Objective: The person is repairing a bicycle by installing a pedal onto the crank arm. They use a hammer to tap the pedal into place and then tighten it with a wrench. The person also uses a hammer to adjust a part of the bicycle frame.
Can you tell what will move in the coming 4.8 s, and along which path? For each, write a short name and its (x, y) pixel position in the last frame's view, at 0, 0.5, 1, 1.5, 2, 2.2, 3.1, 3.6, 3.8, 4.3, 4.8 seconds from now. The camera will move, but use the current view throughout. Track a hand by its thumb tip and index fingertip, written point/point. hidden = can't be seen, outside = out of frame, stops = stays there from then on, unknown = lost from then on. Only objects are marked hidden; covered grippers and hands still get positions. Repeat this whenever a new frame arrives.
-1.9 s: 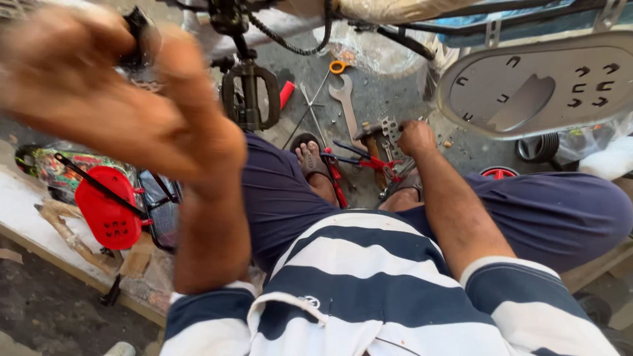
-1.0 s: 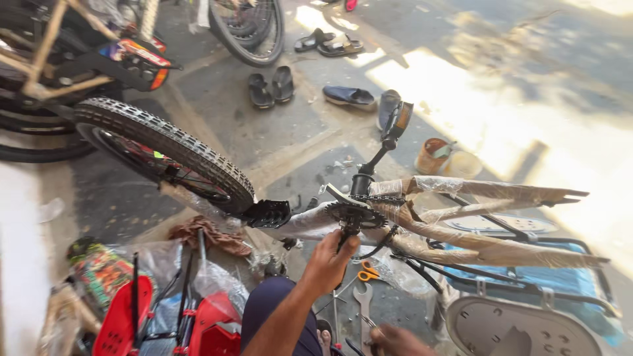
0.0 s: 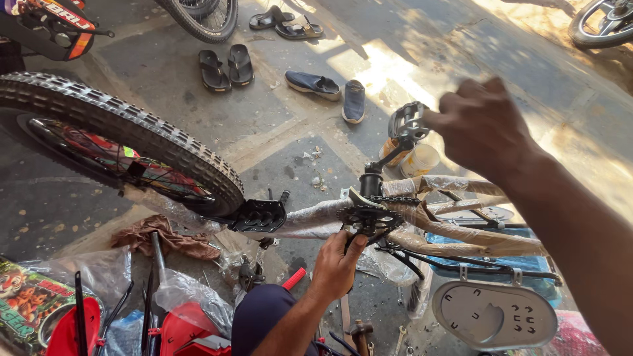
flat multi-hole metal spanner: (419, 125) (435, 130) (412, 136) (390, 141) (413, 126) (413, 127) (415, 129) (418, 144) (439, 117) (409, 127) (384, 136)
black pedal with orange reflectors: (407, 122) (392, 114) (387, 113) (383, 112) (403, 120) (395, 122) (404, 119) (384, 116) (403, 123) (396, 123) (366, 110)
left hand: (361, 238)/(355, 249) (363, 237)/(361, 251) (362, 236)/(361, 250) (362, 233)/(365, 244) (365, 242)/(356, 245) (362, 239)/(355, 247) (362, 233)/(357, 248) (359, 233)/(364, 250) (360, 235)/(356, 246) (361, 233)/(356, 248) (359, 235)/(368, 250)
right hand: (440, 122)/(435, 129) (448, 139)/(433, 130) (405, 118)/(412, 131) (405, 149)/(399, 144) (440, 114)/(410, 115) (427, 118)/(412, 120) (433, 121)/(428, 126) (432, 148)/(424, 139) (456, 117)/(431, 107) (429, 125)/(418, 125) (387, 153)/(385, 146)

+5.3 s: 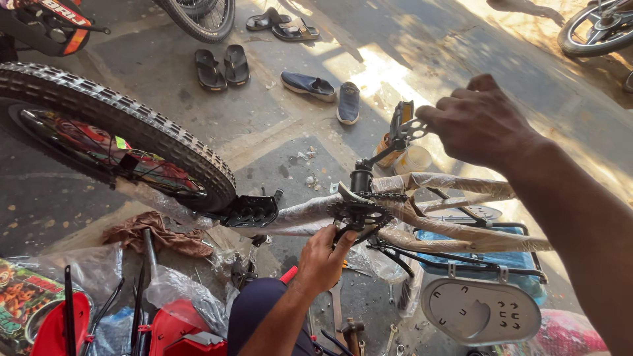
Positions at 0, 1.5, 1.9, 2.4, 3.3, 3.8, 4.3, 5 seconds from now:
flat multi-hole metal spanner: (415, 129) (378, 128) (374, 133) (347, 141) (400, 119) (401, 135) (378, 127) (391, 136)
black pedal with orange reflectors: (402, 121) (359, 109) (356, 108) (334, 118) (399, 122) (400, 123) (369, 110) (370, 119)
black crankset with chainring: (360, 212) (356, 214) (356, 215) (352, 220) (361, 214) (361, 216) (354, 217) (355, 223)
left hand: (349, 235)/(341, 241) (353, 235)/(368, 252) (353, 236)/(372, 252) (349, 241)/(377, 254) (355, 235)/(350, 245) (354, 236)/(351, 247) (352, 240)/(357, 261) (350, 243)/(358, 262)
right hand: (440, 116)/(422, 120) (383, 137)/(388, 136) (377, 139)/(378, 138) (353, 147)/(354, 149) (415, 130)/(430, 139) (420, 129)/(422, 132) (380, 134)/(398, 140) (389, 142)/(396, 146)

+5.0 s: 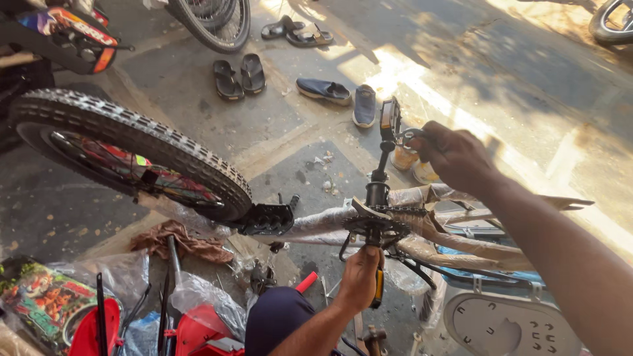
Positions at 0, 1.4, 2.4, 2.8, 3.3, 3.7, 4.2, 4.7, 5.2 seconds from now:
flat multi-hole metal spanner: (412, 136) (379, 133) (402, 135) (395, 132) (385, 130) (376, 127) hidden hidden hidden
black pedal with orange reflectors: (377, 285) (393, 288) (372, 276) (388, 258) stops
black pedal with orange reflectors: (390, 120) (373, 115) (380, 117) (380, 117) (374, 114) (369, 112) (367, 113) (365, 114) (370, 112)
left hand: (371, 245)/(379, 264) (390, 250)/(403, 268) (362, 253)/(374, 256) (349, 122)/(352, 117) (362, 103)/(395, 108) (370, 110)/(377, 89) (362, 114)/(374, 107) (366, 118)/(374, 98) (378, 113)/(377, 92)
right hand: (410, 142)/(417, 146) (391, 141)/(404, 142) (415, 129)/(407, 130) (421, 130)/(401, 130) (377, 125)/(383, 127) (393, 106)/(399, 101) (390, 117)/(402, 108) (394, 122)/(402, 113) (403, 111)/(411, 109)

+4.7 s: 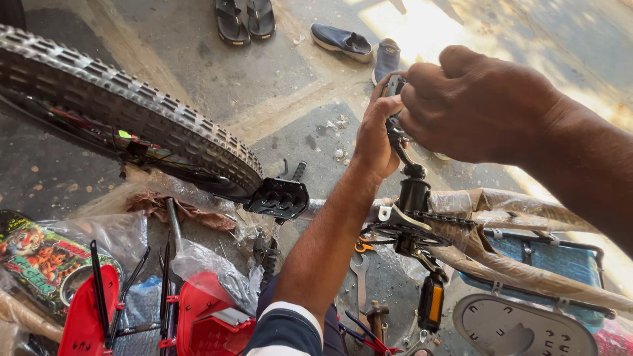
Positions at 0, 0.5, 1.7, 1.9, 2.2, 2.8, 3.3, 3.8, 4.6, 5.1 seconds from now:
wooden-handled hammer: (377, 323) (377, 323) (377, 323) (377, 323) (377, 323) (377, 323) (367, 324) (387, 313) outside (629, 258)
black pedal with orange reflectors: (430, 304) (430, 304) (397, 309) (372, 291) (425, 318) (359, 293) (334, 306) (334, 306) (345, 278) (369, 277)
black pedal with orange reflectors: (394, 94) (399, 90) (438, 94) (445, 94) (448, 101) (455, 114) (461, 125) (461, 125) (447, 114) (402, 89)
black crankset with chainring: (408, 232) (408, 232) (418, 246) (391, 219) (418, 261) (403, 250) (403, 257) (403, 257) (403, 227) (391, 226)
left hand: (395, 99)/(406, 73) (409, 94)/(411, 66) (327, 240)/(335, 219) (345, 254)/(331, 231) (337, 256)/(347, 250) (298, 263)/(294, 245) (261, 269)/(260, 259) (272, 283)/(268, 270) (324, 262)/(300, 246) (353, 266)/(331, 260)
right hand: (434, 112)/(447, 103) (446, 98)/(459, 98) (367, 332)/(367, 324) (366, 323)/(363, 313) (359, 323)/(363, 308) (356, 309)/(354, 306) (345, 307)/(356, 303) (355, 286)/(362, 277) (541, 268)/(515, 200) (470, 219)/(424, 190)

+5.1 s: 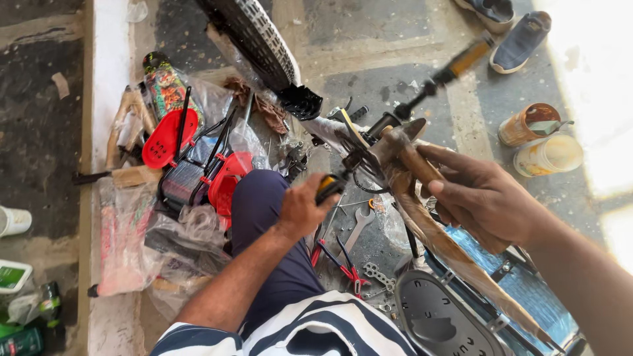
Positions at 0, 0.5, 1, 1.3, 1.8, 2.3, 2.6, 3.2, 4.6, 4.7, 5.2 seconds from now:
wooden-handled hammer: (420, 166) (473, 211) (459, 221) (452, 220) (449, 213) (490, 187) (515, 170) (473, 180) (501, 233) (505, 233) (491, 230)
black pedal with orange reflectors: (329, 188) (303, 154) (369, 226) (301, 160) (343, 204) (322, 192) (319, 195) (313, 184) (296, 153) (310, 165) (341, 197)
black pedal with orange reflectors: (467, 57) (444, 116) (394, 57) (479, 112) (408, 93) (422, 105) (432, 113) hidden (475, 129) (496, 108) (438, 36)
black crankset with chainring: (360, 150) (372, 160) (370, 167) (363, 155) (373, 173) (379, 186) (371, 190) (368, 179) (376, 160) (371, 154) (371, 153)
left hand: (341, 195)/(328, 180) (316, 165)/(301, 141) (370, 228)/(353, 213) (310, 162)/(294, 145) (358, 208)/(342, 198) (328, 167)/(314, 164) (330, 166)/(316, 165) (326, 160)/(312, 159) (307, 158)/(287, 146) (316, 168)/(300, 152) (373, 182)/(365, 183)
right hand: (434, 187)/(421, 152) (442, 187)/(427, 149) (437, 186)/(425, 148) (434, 187)/(422, 149) (437, 186)/(424, 149) (457, 182)/(454, 139) (479, 168)/(475, 146) (462, 173)/(454, 133) (446, 190)/(430, 154) stops

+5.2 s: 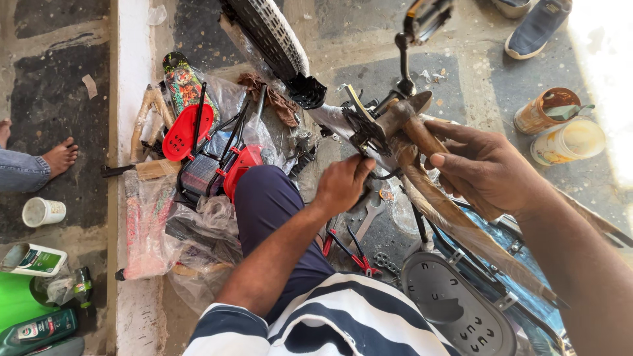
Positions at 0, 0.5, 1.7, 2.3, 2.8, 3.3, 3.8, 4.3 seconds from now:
wooden-handled hammer: (425, 140) (475, 99) (425, 138) stops
black pedal with orange reflectors: (338, 171) (368, 201) (369, 201) (298, 124) (361, 183) (366, 195) (364, 192) (347, 183)
black pedal with orange reflectors: (427, 17) (407, 15) (393, 27) (476, 96) (398, 47) (409, 14) (413, 14) (442, 9)
left hand: (373, 163)/(367, 167) (377, 161)/(373, 169) (375, 204)/(378, 188) (308, 135)/(294, 120) (366, 193)/(357, 182) (368, 196)/(359, 180) (368, 194)/(358, 183) (349, 184)/(337, 176)
right hand: (436, 159)/(424, 129) (462, 134)/(467, 99) (438, 154)/(423, 125) (439, 155)/(424, 123) (436, 153)/(423, 123) (437, 152)/(424, 121) (439, 152)/(427, 120) (442, 158)/(430, 124)

